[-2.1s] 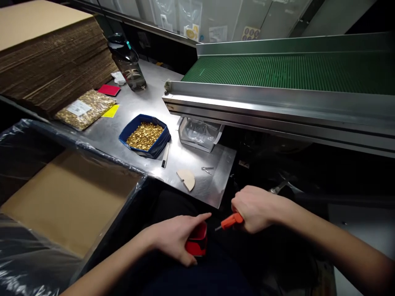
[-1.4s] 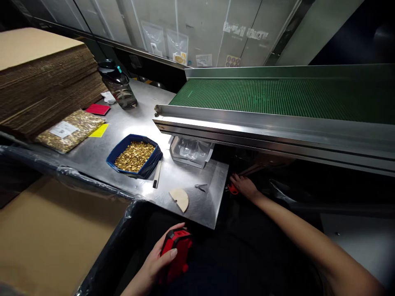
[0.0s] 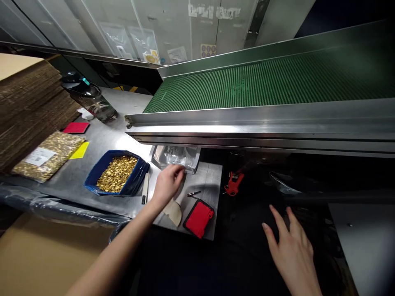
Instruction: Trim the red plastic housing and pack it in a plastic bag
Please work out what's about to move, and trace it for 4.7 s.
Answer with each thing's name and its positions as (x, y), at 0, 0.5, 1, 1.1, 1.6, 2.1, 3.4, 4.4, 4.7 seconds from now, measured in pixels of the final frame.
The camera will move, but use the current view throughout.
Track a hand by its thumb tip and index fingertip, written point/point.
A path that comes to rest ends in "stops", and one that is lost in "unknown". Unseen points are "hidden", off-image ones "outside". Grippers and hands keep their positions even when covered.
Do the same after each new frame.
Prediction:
red plastic housing: (199, 220) (199, 220) (199, 220) (199, 220) (199, 220) (199, 220) (220, 254) (203, 276) (206, 271)
small clear plastic bag: hidden hidden (185, 196) (184, 203) (188, 217) (154, 258) (206, 237) (209, 267) (210, 268)
left hand: (185, 172)/(187, 171) (181, 154)/(181, 157) (180, 190)/(179, 202) (176, 192)/(178, 201) (178, 206)/(168, 215) (145, 242)/(140, 249) (201, 250)/(198, 260) (197, 258)/(199, 267) (200, 283)/(204, 291)
right hand: (267, 226)/(272, 208) (264, 238)/(264, 227) (181, 199)/(190, 202) (192, 198)/(199, 205) (200, 208)/(201, 210) (197, 250)/(194, 254) (228, 270)/(228, 272) outside outside/(194, 290)

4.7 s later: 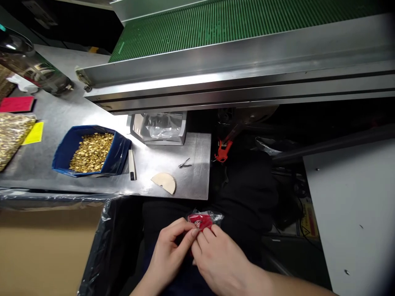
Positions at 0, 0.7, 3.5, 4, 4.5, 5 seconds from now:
red plastic housing: (201, 223) (197, 223) hidden hidden (72, 230) (72, 230)
small clear plastic bag: (204, 220) (197, 223) hidden hidden (68, 233) (68, 233)
small brass insert: hidden hidden hidden hidden (120, 190) (166, 197)
left hand: (196, 232)/(201, 237) (181, 246)/(188, 239) unknown
right hand: (192, 263)/(192, 239) (217, 240)/(222, 248) unknown

